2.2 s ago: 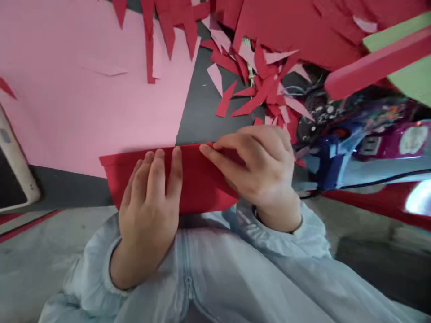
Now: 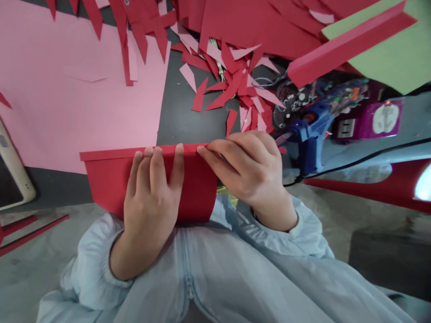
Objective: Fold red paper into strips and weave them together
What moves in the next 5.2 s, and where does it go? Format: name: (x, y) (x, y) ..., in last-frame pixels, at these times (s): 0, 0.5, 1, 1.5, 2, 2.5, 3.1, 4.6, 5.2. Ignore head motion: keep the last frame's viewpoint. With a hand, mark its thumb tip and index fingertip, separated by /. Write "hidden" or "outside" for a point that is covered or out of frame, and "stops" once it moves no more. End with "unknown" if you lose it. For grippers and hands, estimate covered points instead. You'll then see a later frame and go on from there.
left hand: (164, 175)/(183, 147) (174, 172)/(188, 140) (180, 172)/(202, 142) (174, 170)/(205, 143) (173, 170)/(201, 145) unknown
right hand: (209, 152)/(203, 157) (209, 152)/(201, 159) (220, 161)/(208, 154) (206, 174)/(203, 159) (205, 172)/(210, 148) (207, 170)/(213, 145) (203, 171)/(206, 143) (189, 174)/(187, 145) (150, 177)/(142, 150)

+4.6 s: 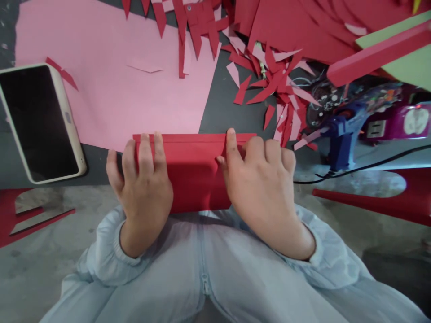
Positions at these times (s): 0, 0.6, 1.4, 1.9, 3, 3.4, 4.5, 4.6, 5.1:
left hand: (155, 166)/(161, 134) (161, 166)/(167, 135) (157, 167)/(159, 130) (231, 162)/(231, 136) (161, 164)/(148, 132) (151, 164)/(149, 134) (151, 168)/(148, 131) (150, 166)/(148, 130) (147, 155)/(141, 130)
right hand: (224, 160)/(224, 132) (187, 160)/(179, 135) (242, 157)/(244, 130) (249, 158)/(243, 133) (202, 158)/(207, 132) (166, 158)/(157, 135) (252, 158)/(243, 131) (255, 157)/(244, 131) (253, 154)/(246, 127)

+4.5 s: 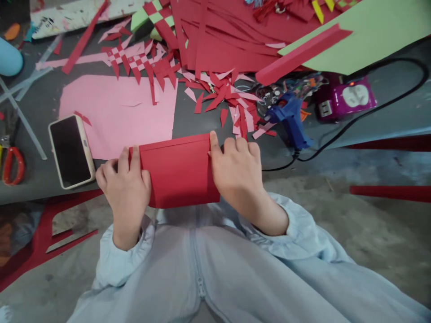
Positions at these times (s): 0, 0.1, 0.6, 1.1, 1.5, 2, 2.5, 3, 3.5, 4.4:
red paper sheet with folded edge: (178, 170) (179, 171) (177, 175) (175, 177) (185, 187) (186, 189) (187, 191) (190, 210) (195, 266) (197, 238)
left hand: (142, 171)/(138, 145) (141, 170)/(138, 145) (137, 162)/(134, 146) (138, 162)/(132, 154) (152, 181)/(140, 170) (152, 181)/(148, 171) (148, 182)/(148, 178) (149, 208)/(143, 193) (158, 240)/(154, 226) (129, 242)/(137, 224)
right hand: (220, 153)/(211, 134) (222, 153)/(213, 134) (218, 150)/(212, 131) (206, 155)/(209, 135) (171, 177)/(165, 156) (173, 177)/(168, 161) (172, 177)/(171, 168) (183, 188)/(182, 182) (178, 236)/(174, 222) (191, 208)/(190, 204)

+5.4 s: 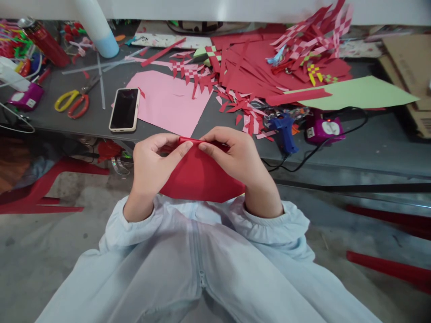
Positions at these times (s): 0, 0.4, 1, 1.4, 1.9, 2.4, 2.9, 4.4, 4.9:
red paper sheet with folded edge: (201, 172) (201, 174) (201, 178) (204, 179) (204, 177) (204, 177) (213, 174) (216, 182) (215, 179)
left hand: (191, 145)/(187, 143) (193, 144)/(190, 143) (192, 147)/(189, 148) (190, 147)/(188, 147) (192, 150)/(190, 147) (186, 146)/(185, 147) (164, 129)/(183, 130) (141, 125)/(179, 114) (183, 149)/(188, 132)
right hand: (199, 145)/(198, 150) (202, 145)/(202, 150) (197, 146)/(193, 151) (196, 147)/(194, 155) (199, 147)/(197, 154) (198, 150)/(195, 153) (206, 150)/(205, 154) (213, 159)/(211, 164) (209, 157)/(206, 160)

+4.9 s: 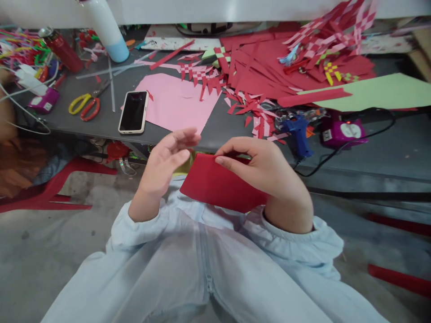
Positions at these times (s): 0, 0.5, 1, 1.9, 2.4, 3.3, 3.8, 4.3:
red paper sheet with folded edge: (224, 183) (218, 181) (214, 176) (214, 178) (214, 176) (205, 150) (197, 142) (199, 139)
left hand: (192, 152)/(197, 134) (200, 154)/(197, 159) (188, 150)/(186, 155) (198, 157)/(197, 161) (193, 152)/(192, 152) (182, 143)/(182, 130) (186, 144)/(183, 131) (187, 144)/(185, 127)
right hand: (218, 160)/(215, 163) (209, 156)/(204, 161) (211, 155)/(206, 158) (205, 157)/(201, 161) (208, 150)/(204, 153) (196, 124)/(196, 127) (202, 118)/(214, 132) (209, 142)/(200, 125)

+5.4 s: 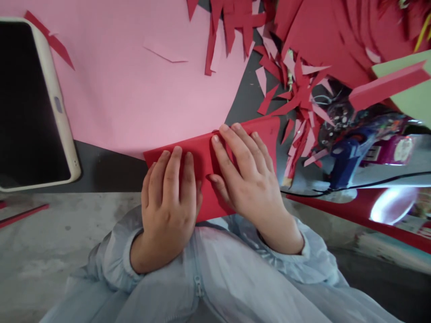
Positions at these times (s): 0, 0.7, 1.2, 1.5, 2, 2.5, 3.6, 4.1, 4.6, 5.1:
red paper sheet with folded edge: (212, 173) (210, 172) (210, 172) (209, 171) (211, 170) (212, 164) (214, 161) (214, 160) (212, 160) (210, 169)
left hand: (197, 185)/(195, 154) (197, 187)/(192, 158) (196, 184)/(187, 159) (195, 185)/(186, 158) (195, 187)/(193, 153) (202, 187)/(194, 153) (208, 190)/(208, 164) (208, 186)/(205, 157) (203, 182)/(202, 148) (181, 179)/(194, 142)
right hand: (209, 175)/(203, 139) (211, 177)/(205, 139) (211, 178)/(208, 139) (210, 178)/(210, 139) (203, 181)/(210, 142) (205, 177)/(210, 139) (209, 163)/(203, 138) (210, 159)/(199, 137) (212, 162)/(207, 136) (225, 169)/(226, 137)

